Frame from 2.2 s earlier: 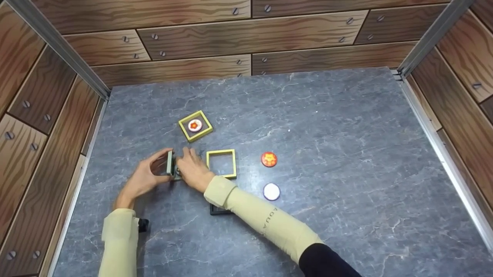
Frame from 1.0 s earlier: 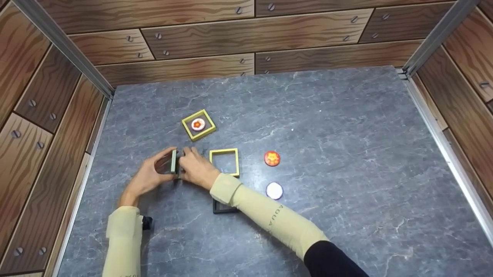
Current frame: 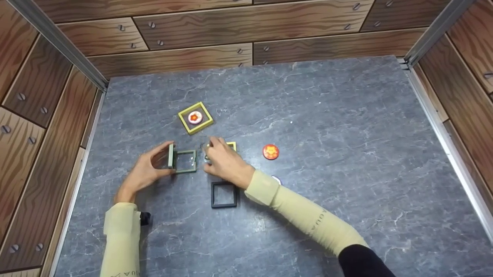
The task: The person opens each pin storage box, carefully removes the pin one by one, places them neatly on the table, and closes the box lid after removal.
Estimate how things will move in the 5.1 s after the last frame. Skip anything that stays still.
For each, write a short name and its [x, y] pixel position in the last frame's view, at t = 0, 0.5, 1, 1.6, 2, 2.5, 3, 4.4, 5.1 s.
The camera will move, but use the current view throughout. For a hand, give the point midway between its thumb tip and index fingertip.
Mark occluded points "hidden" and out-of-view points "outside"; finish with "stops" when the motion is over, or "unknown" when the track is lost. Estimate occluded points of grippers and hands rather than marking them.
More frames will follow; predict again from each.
blue round pin: [207, 157] [227, 156] [256, 150] [285, 147] [298, 146] [299, 147] [300, 148] hidden [301, 149]
right hand: [217, 163] [236, 165] [261, 158] [289, 155] [303, 153] [304, 153] [304, 153] [277, 143] [231, 151]

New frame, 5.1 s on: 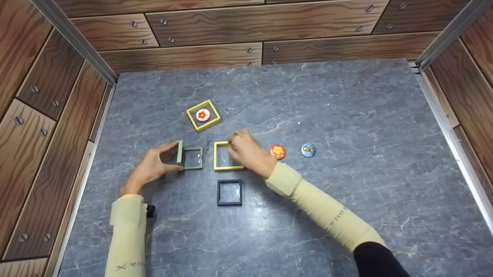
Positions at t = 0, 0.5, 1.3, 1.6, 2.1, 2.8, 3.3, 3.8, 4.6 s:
left hand: [191, 158] [193, 157] [196, 157] [196, 158] [198, 159] [202, 159] stops
right hand: [238, 150] [214, 151] [195, 153] [195, 151] [200, 152] [205, 155] [208, 155] stops

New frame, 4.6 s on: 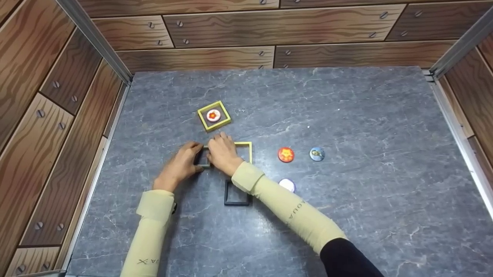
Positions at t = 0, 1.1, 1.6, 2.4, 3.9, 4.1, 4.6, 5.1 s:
yellow pin storage box: [214, 116] [214, 116] [215, 116] [216, 115] [217, 120] [218, 121] [219, 124] [220, 131]
white pin with red flower: [213, 115] [213, 115] [213, 115] [215, 115] [216, 120] [217, 122] [217, 125] [218, 131]
left hand: [212, 159] [218, 138] [221, 123] [226, 119] [230, 122] [230, 124] [230, 127] [230, 134]
right hand: [219, 155] [229, 140] [237, 135] [239, 126] [239, 126] [239, 126] [237, 126] [238, 132]

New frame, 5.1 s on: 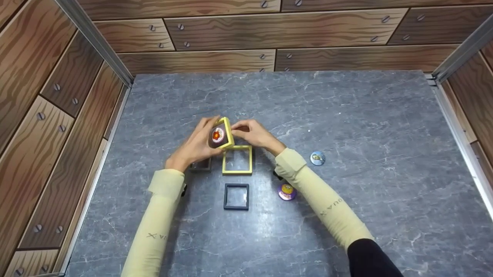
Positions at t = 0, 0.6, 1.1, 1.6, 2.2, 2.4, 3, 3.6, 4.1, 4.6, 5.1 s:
yellow pin storage box: [220, 135] [227, 143] [236, 150] [246, 158] [255, 161] [255, 162] [256, 167] [255, 167] stops
white pin with red flower: [218, 135] [224, 143] [233, 151] [243, 159] [253, 162] [253, 163] [254, 167] [252, 167] [254, 169] [252, 171] [251, 172]
left hand: [230, 137] [238, 146] [247, 155] [256, 162] [265, 164] [265, 167] [266, 168] [265, 169] [267, 171] stops
right hand: [238, 136] [246, 144] [254, 147] [260, 151] [265, 156] [264, 159] [267, 161] [264, 162] [267, 163] stops

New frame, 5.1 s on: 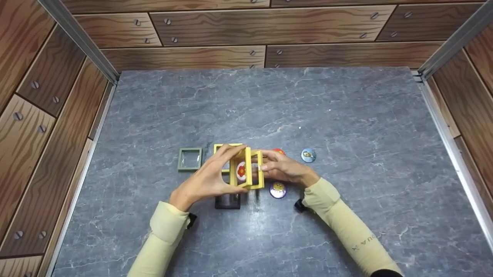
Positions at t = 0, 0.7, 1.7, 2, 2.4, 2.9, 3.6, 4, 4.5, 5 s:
yellow pin storage box: [247, 169] [243, 172] [236, 173] [233, 174] [229, 176] [215, 184] [193, 187] [187, 190] [184, 190] [183, 190]
white pin with red flower: [242, 171] [236, 174] [233, 175] [232, 175] [228, 177] [215, 184] [197, 187] [190, 190] [187, 190] [185, 191]
left hand: [254, 172] [247, 173] [239, 173] [235, 174] [226, 176] [209, 182] [188, 186] [183, 189] stops
right hand: [259, 165] [259, 166] [253, 178] [251, 178] [249, 181] [236, 186] [220, 190] [213, 193] [210, 193] [207, 195]

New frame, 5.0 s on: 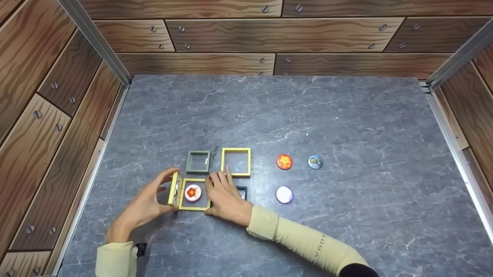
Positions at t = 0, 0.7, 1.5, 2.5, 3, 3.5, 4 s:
white pin with red flower: [193, 192] [193, 192] [190, 195] hidden hidden [201, 194] [223, 190]
right hand: [214, 198] [210, 197] [198, 196] [198, 196] [199, 199] [208, 198] [227, 193]

